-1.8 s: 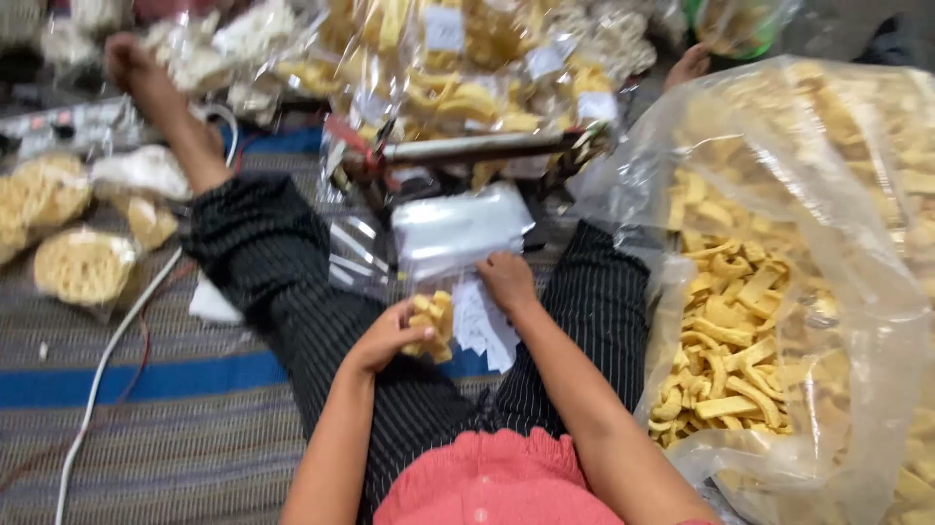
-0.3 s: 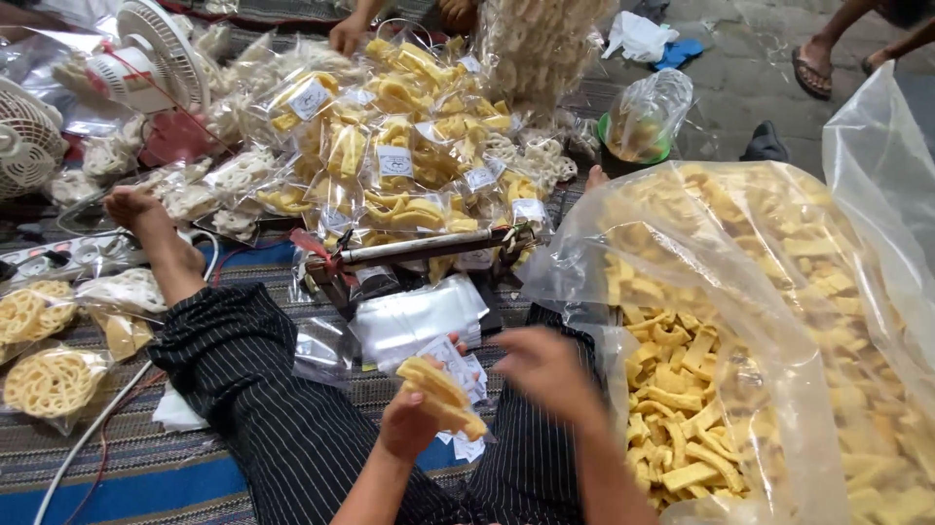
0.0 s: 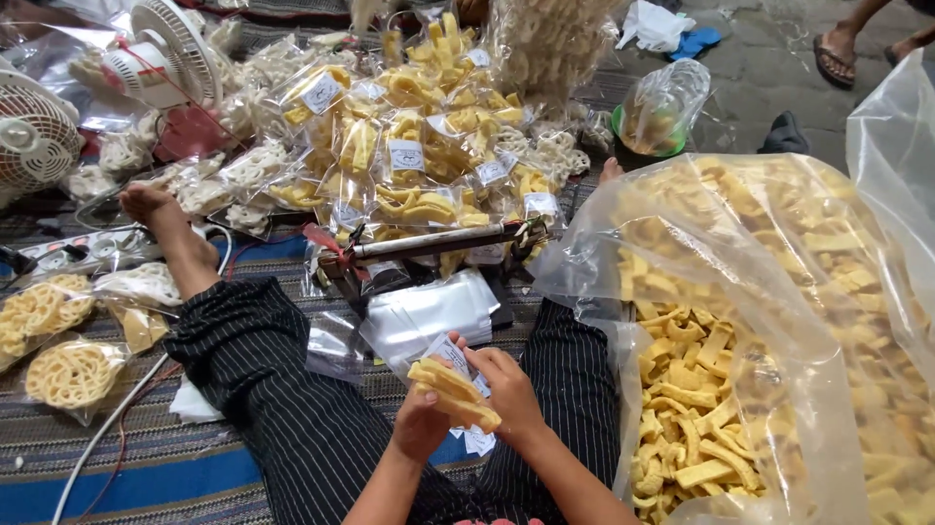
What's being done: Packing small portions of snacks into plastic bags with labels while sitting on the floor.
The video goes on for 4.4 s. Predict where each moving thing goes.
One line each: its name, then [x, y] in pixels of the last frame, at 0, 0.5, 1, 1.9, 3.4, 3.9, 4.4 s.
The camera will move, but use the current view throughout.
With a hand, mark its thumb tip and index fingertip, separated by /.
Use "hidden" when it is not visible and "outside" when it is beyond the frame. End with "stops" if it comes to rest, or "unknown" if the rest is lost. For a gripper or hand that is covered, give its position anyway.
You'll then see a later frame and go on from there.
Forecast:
small clear bag filled with yellow crackers: [453, 392] [450, 398] [412, 391] [440, 404] [426, 374] [438, 368] [441, 382]
white printed paper label: hidden hidden hidden [507, 332] [434, 359] [444, 361] [446, 353]
left hand: [435, 400]/[453, 366] [437, 408]/[451, 380] [405, 398]/[412, 360] [440, 399]/[437, 369] [432, 385]/[431, 349] [442, 394]/[448, 342] [446, 366]/[439, 349]
right hand: [459, 395]/[462, 352] [462, 395]/[467, 387] [467, 404]/[472, 370] [510, 344]/[508, 342] unknown

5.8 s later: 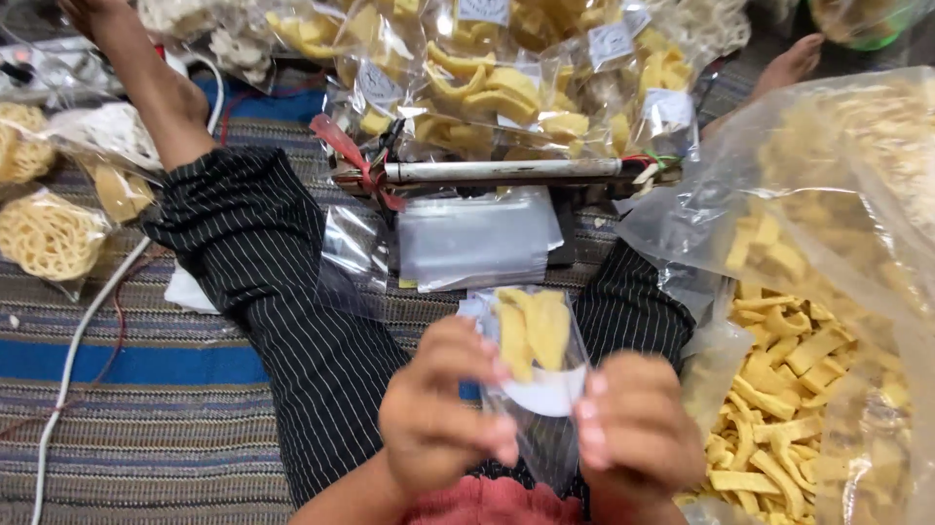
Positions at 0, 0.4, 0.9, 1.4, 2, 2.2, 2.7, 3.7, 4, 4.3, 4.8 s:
small clear bag filled with yellow crackers: [535, 350] [489, 294] [498, 294] [500, 283] [504, 277] [503, 263] [515, 366] [492, 106] stops
white printed paper label: [544, 391] [491, 302] [499, 284] [507, 256] [509, 250] [506, 274] [475, 334] [493, 104] stops
small clear plastic bag: [354, 251] [354, 251] [354, 251] [354, 251] [354, 251] [354, 251] [354, 251] [357, 272] [520, 403] [593, 450] [576, 432]
left hand: [525, 463]/[513, 439] [464, 263]/[469, 262] [477, 302]/[471, 299] [465, 209]/[463, 210] [464, 201]/[462, 202] [481, 228]/[475, 241] [375, 274]/[393, 249] [355, 308]/[354, 306] [508, 457]/[507, 441] [564, 493]/[566, 464] [543, 391]/[552, 393]
right hand: [562, 438]/[578, 442] [541, 258]/[530, 265] [526, 287]/[527, 287] [561, 203]/[558, 210] [564, 195]/[560, 201] [558, 226]/[591, 204] [522, 434]/[508, 378] [455, 446]/[443, 399] [543, 362]/[557, 312] [619, 395]/[630, 366] [575, 446]/[632, 412]

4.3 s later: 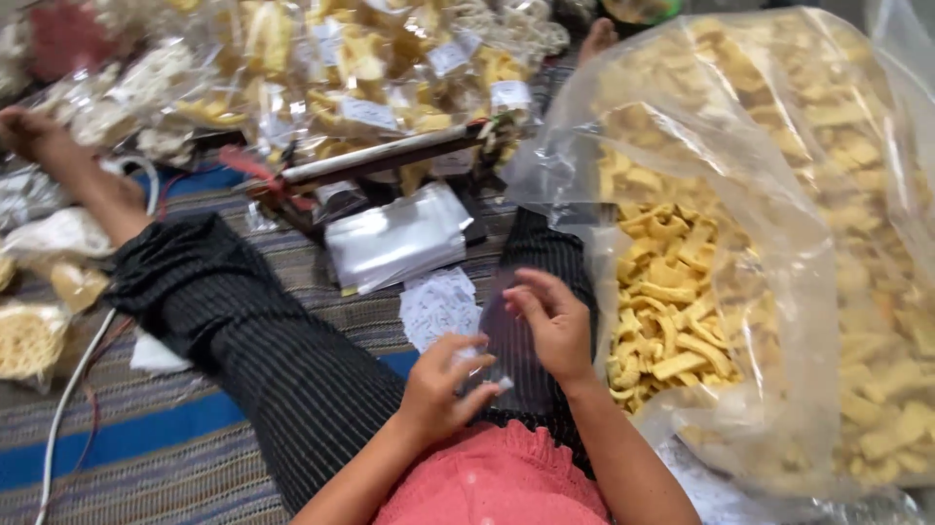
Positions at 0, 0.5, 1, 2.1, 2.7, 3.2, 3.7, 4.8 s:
small clear plastic bag: [504, 338] [486, 331] [531, 385] [540, 393] [458, 324] [471, 356] [475, 374] [408, 355]
left hand: [498, 387]/[491, 360] [465, 319]/[476, 323] [536, 360]/[534, 312] [522, 375]/[522, 322] [429, 298]/[455, 298] [460, 359]/[448, 353] [456, 387]/[465, 364] [418, 370]/[412, 367]
right hand: [519, 298]/[521, 276] [496, 348]/[518, 294] [529, 350]/[544, 345] [551, 364]/[560, 365] [479, 345]/[484, 328] [491, 361]/[477, 355] [503, 359]/[519, 373] [633, 233]/[626, 236]

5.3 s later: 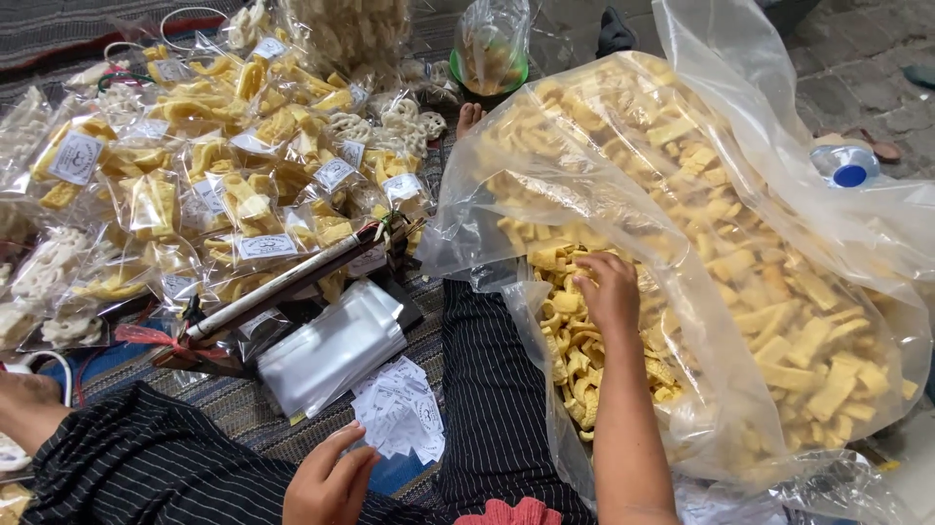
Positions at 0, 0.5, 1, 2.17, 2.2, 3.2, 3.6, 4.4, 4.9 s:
small clear plastic bag: [365, 449] [364, 454] [406, 438] [417, 434] [417, 434] [420, 437] [411, 438] [401, 439] [412, 445]
handful of yellow crackers: hidden [611, 281] [445, 409] [418, 422] [419, 423] [420, 431] [412, 432] [399, 435] [412, 444]
left hand: [376, 463]/[369, 461] [374, 462]/[367, 455] [413, 451]/[407, 442] [417, 459]/[413, 458] [417, 459]/[412, 457] [418, 462]/[419, 453] [425, 457]/[420, 440] [413, 466]/[413, 457] [423, 471]/[418, 410]
right hand: [577, 279]/[577, 263] [630, 268]/[624, 256] [445, 399]/[423, 409] [429, 395]/[422, 382] [428, 397]/[421, 384] [441, 435]/[411, 418] [424, 450]/[399, 423] [427, 508]/[400, 448] [421, 424]/[424, 410]

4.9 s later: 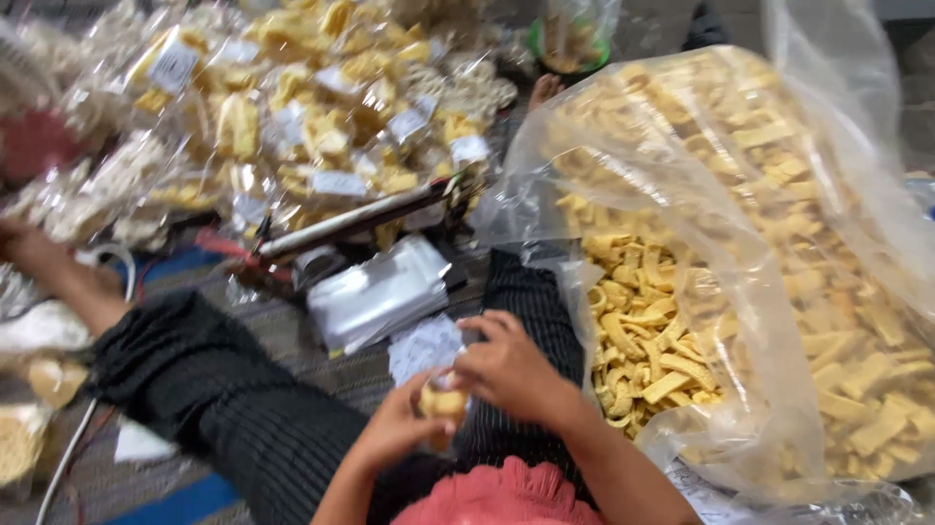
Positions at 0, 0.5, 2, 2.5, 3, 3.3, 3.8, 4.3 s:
small clear plastic bag: [441, 404] [337, 334] [276, 380] [296, 384] [334, 368] [328, 341] [371, 283] [380, 285]
handful of yellow crackers: [441, 403] [345, 339] [300, 381] [313, 387] [350, 375] [343, 352] [381, 303] [385, 306]
white printed paper label: hidden hidden [560, 509] [424, 412] [469, 380] [510, 314] [438, 273] [431, 281]
left hand: [447, 431]/[448, 374] [363, 371]/[332, 327] [339, 386]/[285, 371] [351, 398]/[325, 377] [366, 381]/[311, 339] [356, 356]/[297, 318] [396, 298]/[354, 253] [411, 312]/[369, 259]
right hand: [455, 384]/[460, 372] [461, 322]/[455, 305] [506, 428]/[491, 447] [451, 401]/[438, 397] [457, 380]/[468, 373] [484, 318]/[495, 312] [417, 282]/[407, 283] [411, 292]/[404, 299]

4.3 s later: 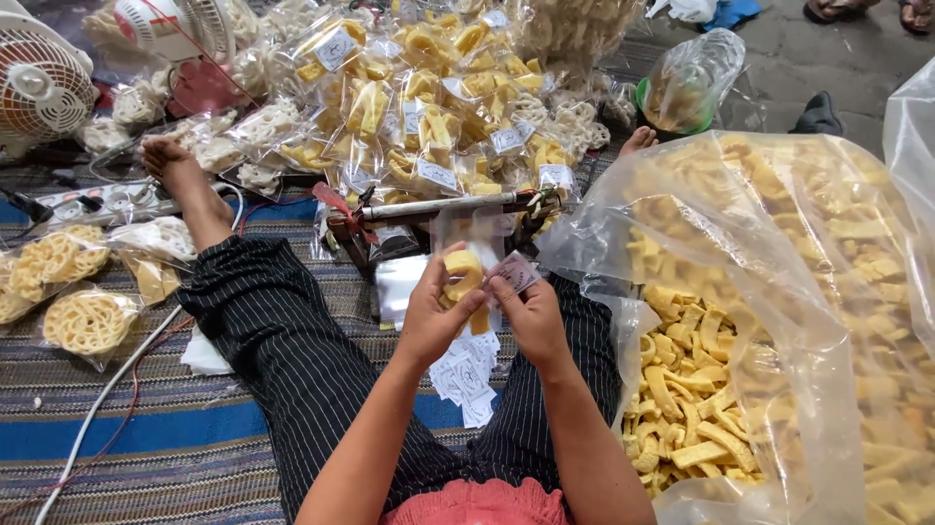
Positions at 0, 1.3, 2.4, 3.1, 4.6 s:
small clear plastic bag: [467, 265] [466, 382] [481, 396] [497, 351] [485, 399]
handful of yellow crackers: [466, 284] [465, 382] [480, 398] [487, 359] [472, 404]
white printed paper label: [513, 274] [483, 353] [484, 388] [529, 352] [494, 385]
single yellow cracker strip: hidden hidden hidden [567, 322] [495, 400]
left hand: [488, 296]/[462, 242] [476, 399]/[487, 353] [485, 426]/[483, 381] [482, 385]/[479, 344] [463, 424]/[468, 392]
right hand: [493, 278]/[484, 284] [506, 362]/[507, 361] [654, 281]/[657, 284] [562, 336]/[595, 306] [520, 394]/[512, 387]

